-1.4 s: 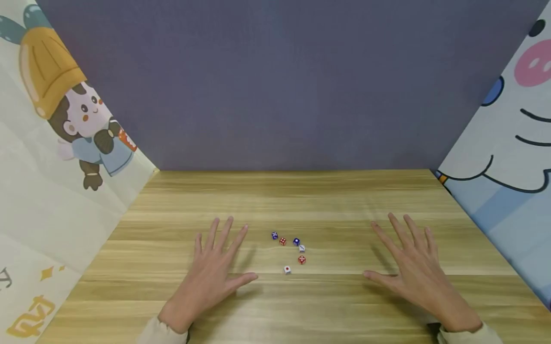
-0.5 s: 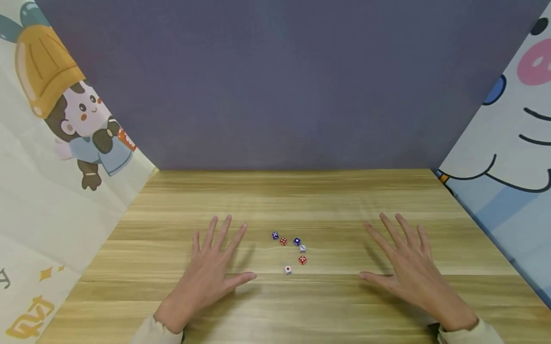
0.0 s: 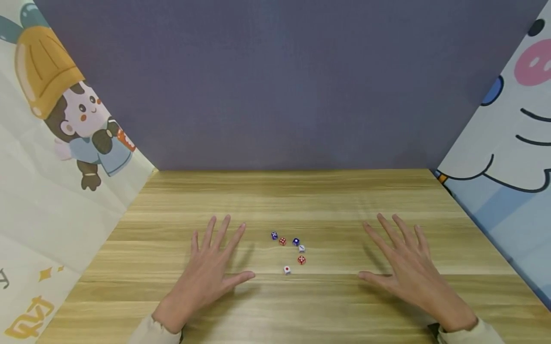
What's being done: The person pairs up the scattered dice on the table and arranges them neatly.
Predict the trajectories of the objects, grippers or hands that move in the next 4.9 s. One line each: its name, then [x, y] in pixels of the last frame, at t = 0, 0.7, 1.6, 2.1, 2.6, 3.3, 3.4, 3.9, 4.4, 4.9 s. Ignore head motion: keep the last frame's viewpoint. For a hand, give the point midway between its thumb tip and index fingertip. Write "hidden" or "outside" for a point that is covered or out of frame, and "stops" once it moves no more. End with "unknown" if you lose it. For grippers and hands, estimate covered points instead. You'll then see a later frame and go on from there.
white die with one red pip on top: [288, 270] [288, 270] [286, 270] [287, 275] [289, 276] [290, 280] [292, 283] [300, 312] [297, 318] [298, 317]

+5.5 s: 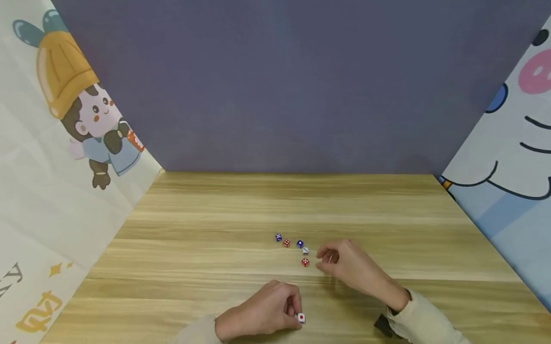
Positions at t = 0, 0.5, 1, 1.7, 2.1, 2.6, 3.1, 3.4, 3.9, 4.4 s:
white die with three blue pips on top: [306, 251] [306, 251] [306, 251] [306, 251] [306, 252] [307, 248] [309, 250] [320, 259] [320, 313] [310, 319]
right hand: [319, 265] [314, 250] [308, 255] [309, 257] [310, 256] [310, 254] [312, 255] [321, 265] [323, 319] [315, 326]

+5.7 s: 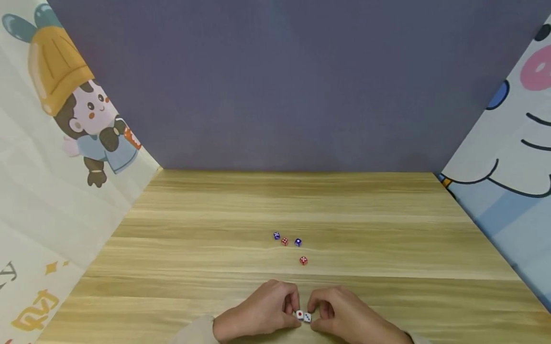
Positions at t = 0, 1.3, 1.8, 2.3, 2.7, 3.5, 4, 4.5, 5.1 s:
red die with four pips on top: [284, 242] [284, 242] [284, 242] [285, 241] [283, 242] [284, 245] [289, 251] [296, 274] [298, 284]
left hand: [301, 322] [297, 315] [281, 254] [288, 244] [287, 247] [286, 248] [291, 257] [297, 280] [299, 288]

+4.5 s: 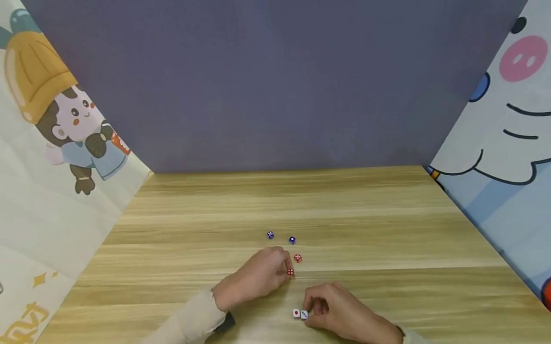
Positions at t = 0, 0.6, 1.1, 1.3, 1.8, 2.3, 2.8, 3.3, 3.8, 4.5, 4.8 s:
red die with five pips on top: [298, 258] [298, 258] [298, 258] [298, 258] [298, 258] [298, 258] [299, 258] [300, 261] [301, 261] [303, 262] [306, 272]
left hand: [292, 278] [294, 286] stops
right hand: [307, 324] [308, 324] [307, 323] [307, 323] [313, 318] [308, 271] [303, 264] [305, 266] [307, 266] [307, 268] [309, 278]

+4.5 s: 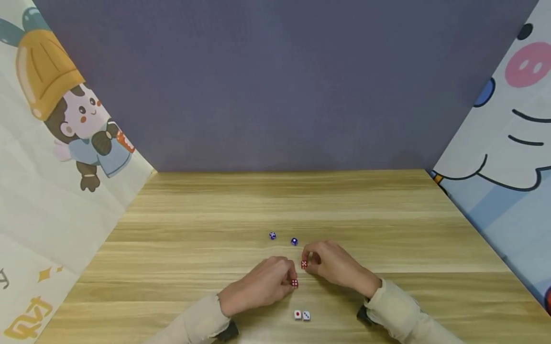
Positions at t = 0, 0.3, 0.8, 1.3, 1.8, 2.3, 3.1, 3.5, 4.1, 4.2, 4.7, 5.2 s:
red die with five pips on top: [304, 264] [307, 274] [304, 290] [302, 287] [301, 285] stops
left hand: [296, 289] [296, 289] [295, 289] [297, 288] [296, 289] [297, 290] [296, 288] [297, 289] [298, 288] [298, 286] [274, 239] [274, 238]
right hand: [308, 269] [311, 280] [307, 297] [307, 293] [306, 290] stops

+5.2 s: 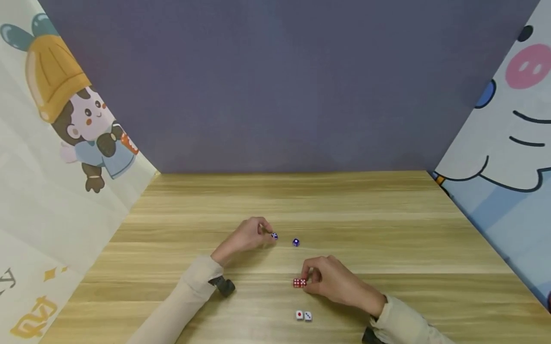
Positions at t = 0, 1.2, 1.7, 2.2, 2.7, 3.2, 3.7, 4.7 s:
blue die with five pips on top: [275, 236] [275, 235] [277, 235] [292, 252] [291, 261] stops
left hand: [276, 239] [275, 239] [279, 239] [293, 256] [291, 266] stops
right hand: [306, 289] [306, 290] [305, 289] [306, 290] [305, 289] [305, 289] [307, 288] [303, 246]

